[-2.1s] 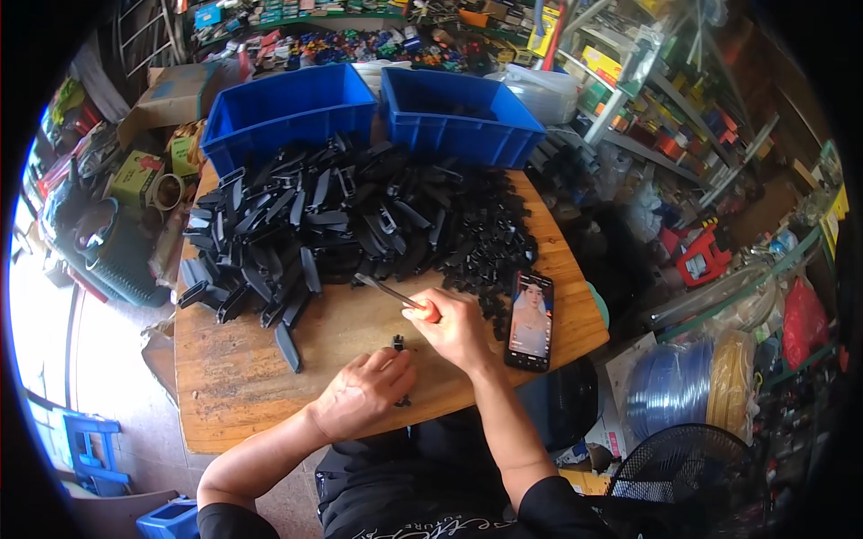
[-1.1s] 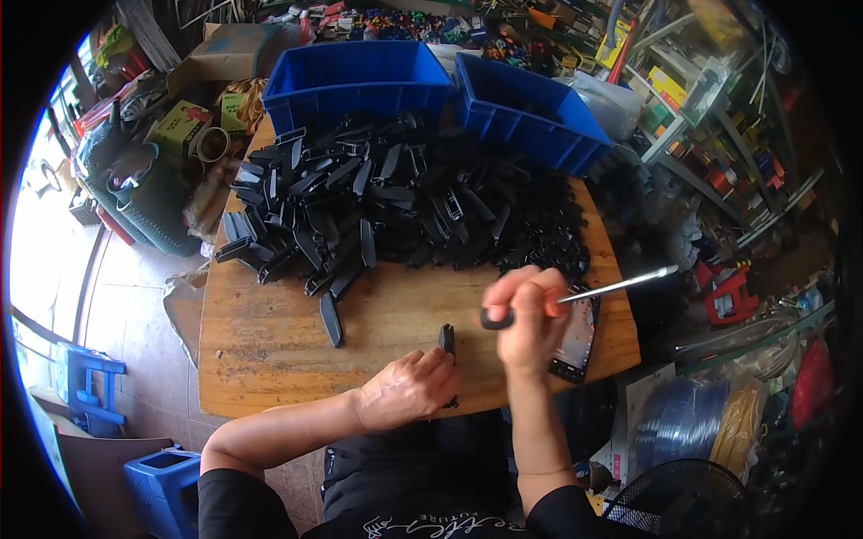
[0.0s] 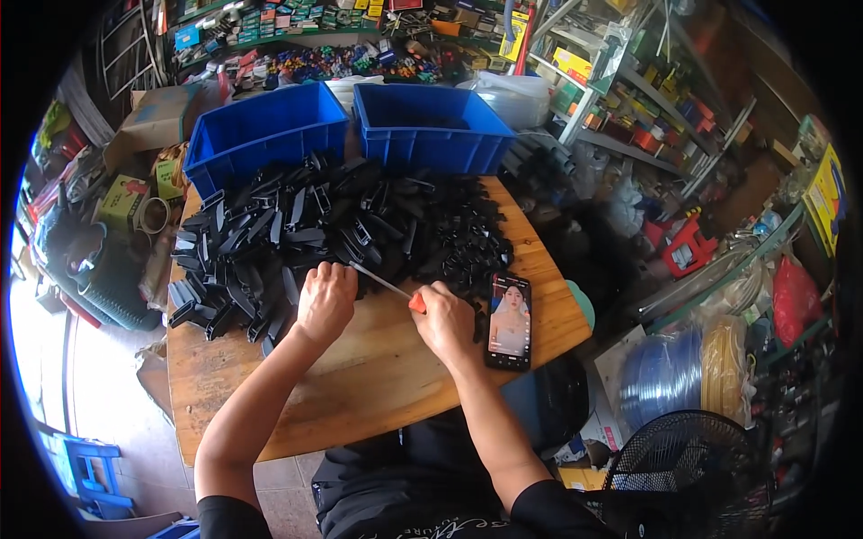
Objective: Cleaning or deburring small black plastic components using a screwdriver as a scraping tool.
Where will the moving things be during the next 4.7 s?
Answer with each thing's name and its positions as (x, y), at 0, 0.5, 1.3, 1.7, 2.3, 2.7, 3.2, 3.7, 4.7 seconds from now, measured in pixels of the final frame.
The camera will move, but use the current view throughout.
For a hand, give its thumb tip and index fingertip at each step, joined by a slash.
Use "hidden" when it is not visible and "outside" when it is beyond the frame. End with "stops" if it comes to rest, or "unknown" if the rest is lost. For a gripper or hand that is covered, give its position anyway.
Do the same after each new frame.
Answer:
orange-handled screwdriver: (403, 294) (386, 311) (390, 312) (376, 339) (361, 349) (414, 270) (423, 279) (413, 290) (391, 320)
long black plastic shell: (370, 367) (354, 370) (389, 399) (399, 394) (398, 397) (400, 395) (385, 391) (319, 321) hidden
long black plastic shell: hidden (369, 360) (380, 365) (379, 365) (377, 370) (379, 362) (371, 359) (314, 325) hidden
long black plastic shell: (290, 284) (290, 284) (290, 284) (290, 284) (290, 284) (290, 284) (290, 284) (310, 309) (362, 366)
left hand: (340, 290)/(344, 282) (354, 373)/(350, 358) (370, 411)/(389, 380) (380, 404)/(389, 375) (381, 401)/(384, 384) (378, 401)/(385, 378) (374, 382)/(398, 367) (301, 322)/(324, 296) (376, 414)/(386, 398)
right hand: (416, 308)/(421, 301) (403, 316)/(403, 307) (402, 321)/(400, 308) (389, 346)/(382, 334) (377, 350)/(379, 342) (375, 278)/(379, 294) (434, 291)/(441, 294) (427, 304)/(427, 298) (405, 327)/(405, 320)

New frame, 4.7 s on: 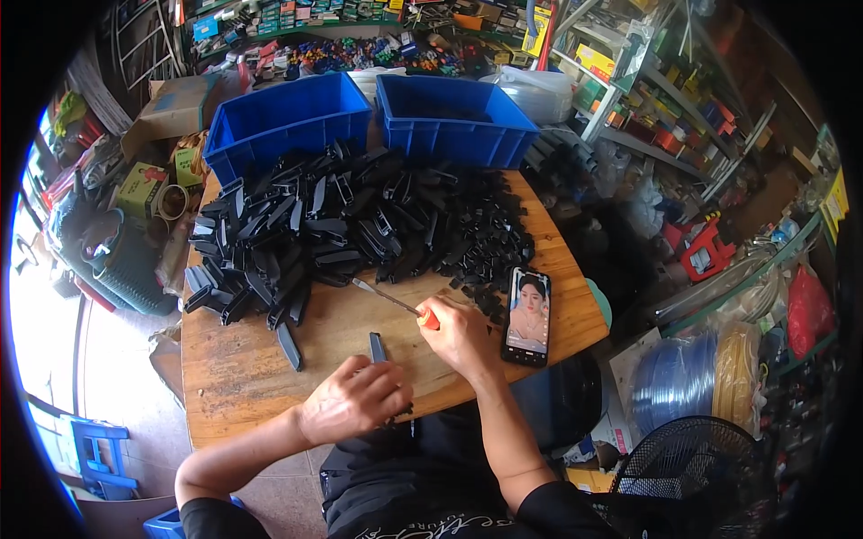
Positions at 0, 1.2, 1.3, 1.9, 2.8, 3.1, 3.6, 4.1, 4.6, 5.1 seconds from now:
orange-handled screwdriver: (410, 310) (381, 324) (377, 325) (390, 311) (392, 270) (446, 267) (451, 295) (426, 307) (425, 258) (421, 269)
long black plastic shell: hidden (408, 392) (407, 393) (401, 390) (403, 393) (392, 379) (389, 182) hidden hidden hidden
long black plastic shell: hidden (402, 399) (401, 399) (395, 399) (396, 402) (384, 387) (389, 182) hidden hidden hidden
long black plastic shell: (379, 356) (384, 348) (381, 348) (374, 346) (373, 346) (373, 339) (387, 147) hidden hidden hidden
left hand: (390, 405)/(402, 389) (390, 395)/(403, 380) (388, 395)/(401, 379) (385, 405)/(400, 369) (388, 396)/(395, 373) (373, 381)/(394, 356) (391, 156)/(390, 155) (393, 270)/(396, 238) (393, 290)/(405, 277) (355, 324)/(372, 310)
right hand: (424, 318)/(424, 311) (397, 334)/(402, 327) (393, 335)/(397, 328) (391, 324)/(396, 315) (355, 282)/(363, 295) (408, 277)/(419, 293) (417, 299)/(421, 314) (402, 303)/(406, 296) (435, 270)/(438, 265) (434, 279)/(435, 274)

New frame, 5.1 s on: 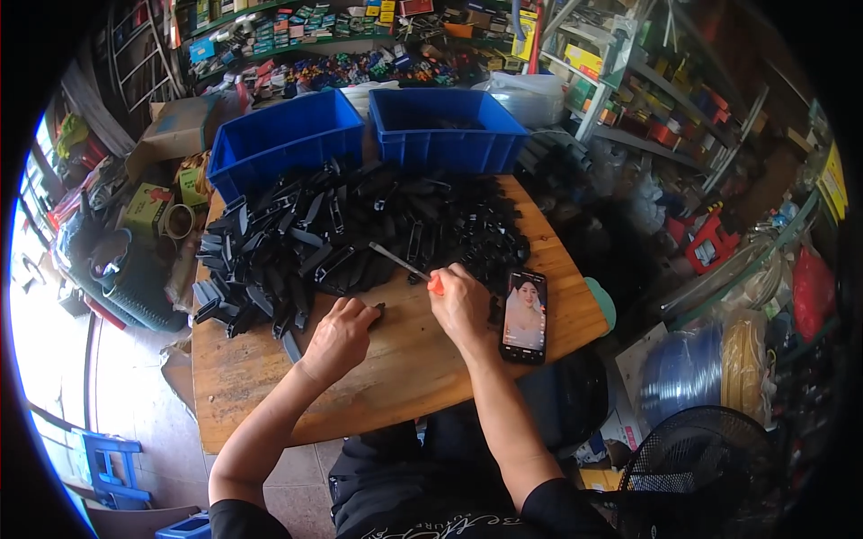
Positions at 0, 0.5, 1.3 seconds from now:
orange-handled screwdriver: (422, 275) (401, 303) (378, 335)
long black plastic shell: (374, 314) (380, 325) (384, 348)
left hand: (360, 330)/(375, 316) (366, 338)/(381, 318) (378, 390)/(389, 368)
right hand: (435, 285)/(436, 279) (412, 313)/(417, 309) (392, 336)/(387, 327)

